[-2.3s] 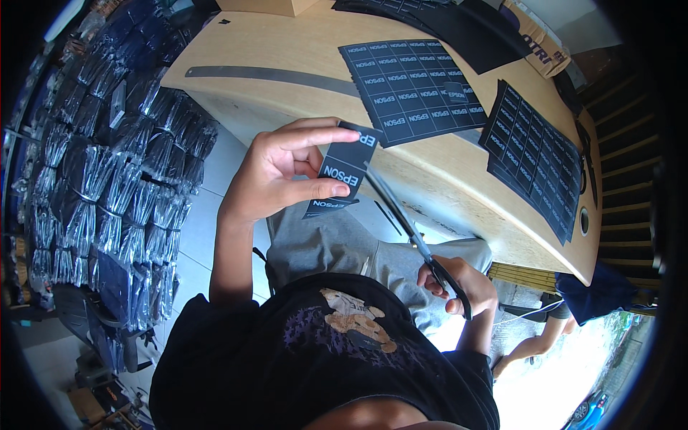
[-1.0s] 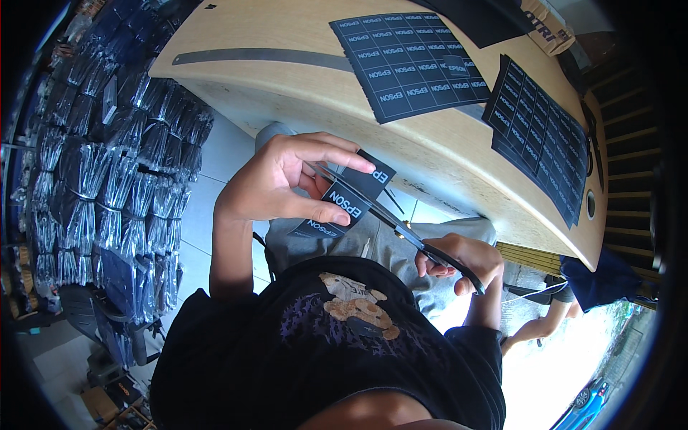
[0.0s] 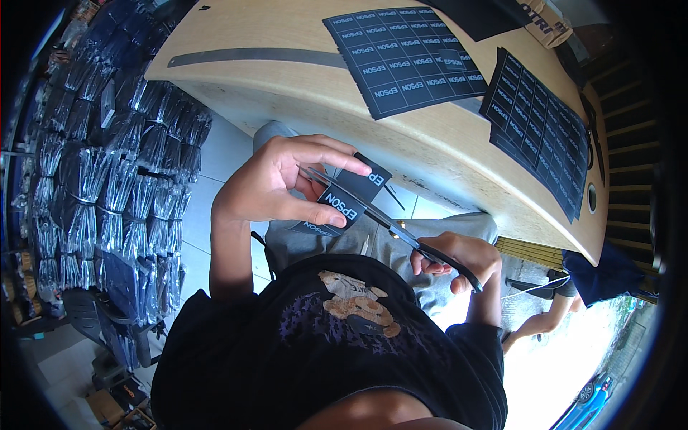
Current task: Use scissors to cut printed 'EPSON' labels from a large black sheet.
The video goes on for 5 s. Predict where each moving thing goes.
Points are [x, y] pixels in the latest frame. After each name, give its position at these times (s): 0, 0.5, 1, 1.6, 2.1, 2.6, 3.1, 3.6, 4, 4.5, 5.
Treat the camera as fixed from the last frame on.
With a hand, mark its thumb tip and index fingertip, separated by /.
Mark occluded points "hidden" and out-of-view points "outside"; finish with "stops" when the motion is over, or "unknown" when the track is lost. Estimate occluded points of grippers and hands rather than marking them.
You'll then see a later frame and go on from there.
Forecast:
large black scissors: [401, 232] [399, 232] [395, 232] [393, 234] [398, 235] [462, 221] [509, 182] [488, 134] [490, 144] [428, 232] [419, 234]
black EPSON label strip: [341, 202] [340, 204] [338, 205] [336, 207] [331, 209] [426, 83] [436, 111] [405, 148] [378, 149] [332, 167] [338, 198]
right hand: [458, 296]/[433, 275] [453, 293]/[419, 272] [446, 287]/[418, 274] [432, 289]/[417, 278] [428, 289]/[419, 280] [481, 284]/[448, 277] [479, 251]/[456, 197] [416, 161]/[433, 139] [484, 225]/[442, 178] [467, 307]/[435, 275] [461, 297]/[452, 279]

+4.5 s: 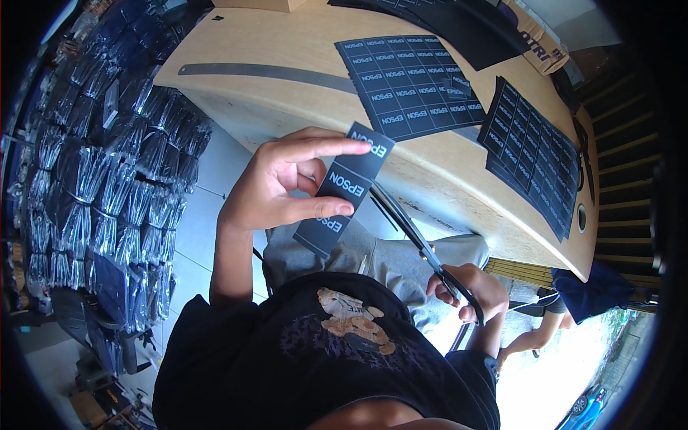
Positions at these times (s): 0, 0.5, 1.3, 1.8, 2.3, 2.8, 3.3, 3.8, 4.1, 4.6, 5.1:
large black scissors: [426, 253] [417, 254] [412, 252] [410, 251] [408, 252] [407, 253] [405, 254] [470, 258] [481, 244] [503, 185] [485, 169]
black EPSON label strip: [343, 189] [345, 219] [346, 223] [345, 224] [343, 226] [341, 226] [327, 243] [392, 139] [433, 97] [435, 175] [416, 189]
left hand: [343, 210]/[361, 144] [343, 238]/[370, 179] [345, 242]/[374, 187] [345, 242]/[374, 183] [341, 243]/[374, 183] [340, 245]/[371, 181] [338, 250]/[371, 183] [403, 144]/[416, 92] [443, 97]/[448, 76] [449, 176]/[449, 125] [412, 213]/[417, 183]
right hand: [463, 322]/[431, 293] [457, 312]/[448, 296] [452, 311]/[440, 295] [450, 311]/[425, 290] [447, 309]/[427, 294] [439, 309]/[427, 295] [433, 307]/[428, 298] [483, 327]/[450, 304] [491, 314]/[449, 290] [444, 230]/[457, 200] [425, 200]/[441, 184]

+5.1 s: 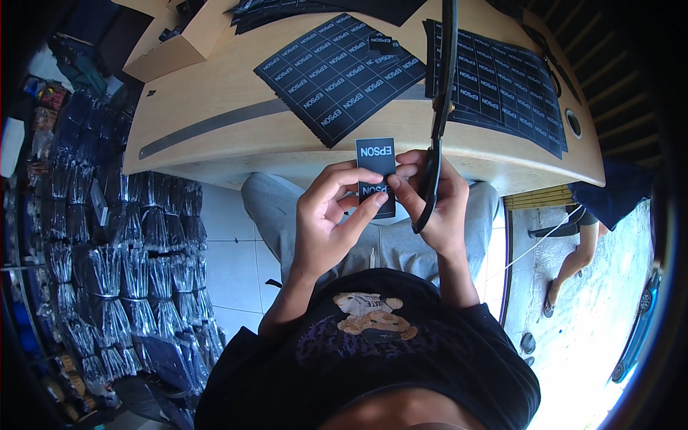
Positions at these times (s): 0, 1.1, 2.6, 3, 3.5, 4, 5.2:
large black scissors: [440, 124] [439, 218] [417, 239] [417, 239] [414, 239] [412, 241] [436, 246]
black EPSON label strip: [376, 176] [309, 171] [347, 222] [348, 222] [346, 223] [344, 223] [326, 224]
left hand: [381, 201]/[373, 171] [323, 199]/[318, 151] [349, 265]/[364, 206] [349, 265]/[364, 206] [346, 264]/[360, 205] [344, 262]/[358, 203] [333, 227]/[342, 179]
right hand: [391, 182]/[402, 158] [488, 281]/[449, 259] [477, 290]/[444, 267] [475, 290]/[443, 267] [471, 289]/[446, 269] [465, 282]/[448, 272] [474, 294]/[464, 272]

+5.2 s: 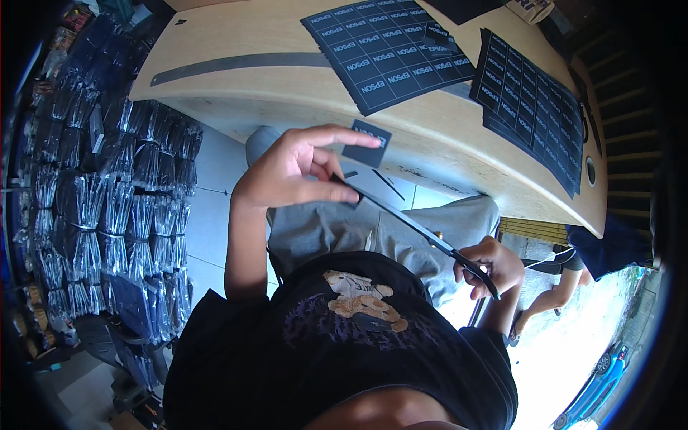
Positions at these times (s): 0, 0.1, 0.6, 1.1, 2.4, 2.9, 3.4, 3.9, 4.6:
large black scissors: [442, 245] [453, 245] [457, 239] [451, 233] [455, 220] [485, 181] [465, 204] [419, 257] [408, 220]
black EPSON label strip: [346, 193] [355, 136] [428, 48] hidden hidden hidden hidden hidden hidden
black EPSON label sheet: [387, 52] [387, 52] [387, 52] [387, 52] [387, 52] [375, 62] [364, 69] [371, 85] [374, 92]
left hand: [353, 198]/[375, 151] [362, 153]/[372, 123] [430, 46]/[442, 17] [435, 59]/[445, 53] [389, 64]/[391, 28] [345, 128]/[351, 111] [368, 147]/[373, 159] [390, 139]/[393, 147] [396, 151]/[394, 147]
right hand: [469, 302]/[461, 279] [474, 308]/[465, 282] [469, 303]/[459, 283] [457, 288]/[452, 275] [463, 286]/[439, 265] [508, 264]/[437, 215] [458, 278]/[436, 232] [409, 312]/[416, 290] [407, 280]/[396, 262]

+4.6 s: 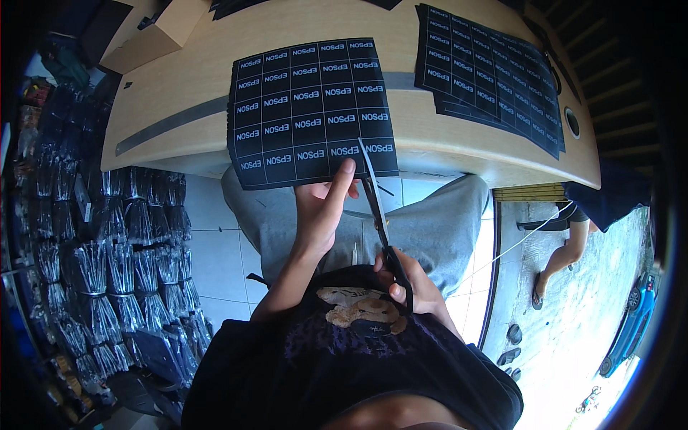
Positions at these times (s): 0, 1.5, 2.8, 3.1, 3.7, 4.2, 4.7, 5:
large black scissors: [382, 229] [380, 210] [375, 210] [380, 195] [380, 195] [380, 193] [380, 182] [383, 179]
black EPSON label sheet: [310, 112] [313, 112] [312, 112] [323, 117] [327, 114] [328, 111] [325, 122] [325, 124]
left hand: [349, 165]/[347, 161] [366, 169]/[363, 162] [361, 168]/[358, 164] [371, 183]/[368, 178] [370, 185]/[369, 181] [368, 181]/[366, 170] [349, 173]/[341, 160] [351, 185]/[341, 169]
right hand: [391, 291]/[381, 271] [393, 270]/[382, 267] [389, 269]/[376, 271] [398, 263]/[377, 261] [383, 249]/[369, 256] [382, 243]/[368, 253] [388, 245]/[369, 248] [387, 244]/[370, 242]

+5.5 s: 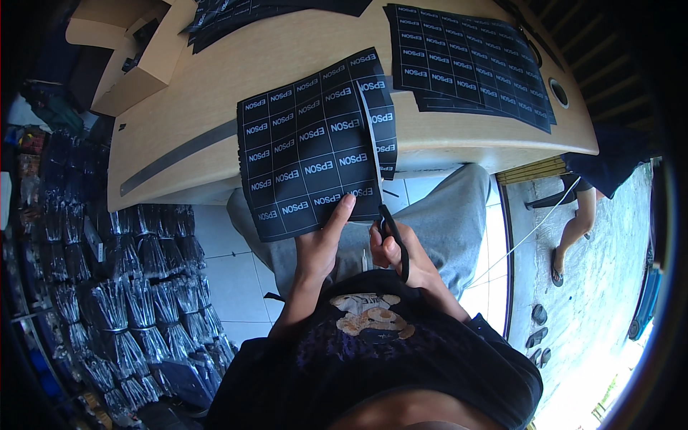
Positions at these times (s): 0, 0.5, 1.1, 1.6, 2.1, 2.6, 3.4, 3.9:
large black scissors: [378, 181] [378, 181] [378, 177] [375, 166] [375, 165] [374, 164] [372, 156] [370, 157]
black EPSON label sheet: [315, 142] [315, 143] [313, 144] [315, 156] [315, 158] [315, 158] [318, 169] [312, 156]
left hand: [349, 201]/[334, 181] [348, 202]/[334, 182] [346, 201]/[333, 181] [348, 212]/[336, 193] [350, 217]/[335, 196] [349, 222]/[330, 192] [348, 233]/[336, 210] [327, 299]/[331, 276]
right hand: [388, 242]/[379, 246] [380, 235]/[375, 248] [383, 233]/[377, 250] [389, 232]/[368, 235] [384, 224]/[367, 231] [378, 221]/[367, 235] [379, 205]/[362, 217] [377, 198]/[373, 227]

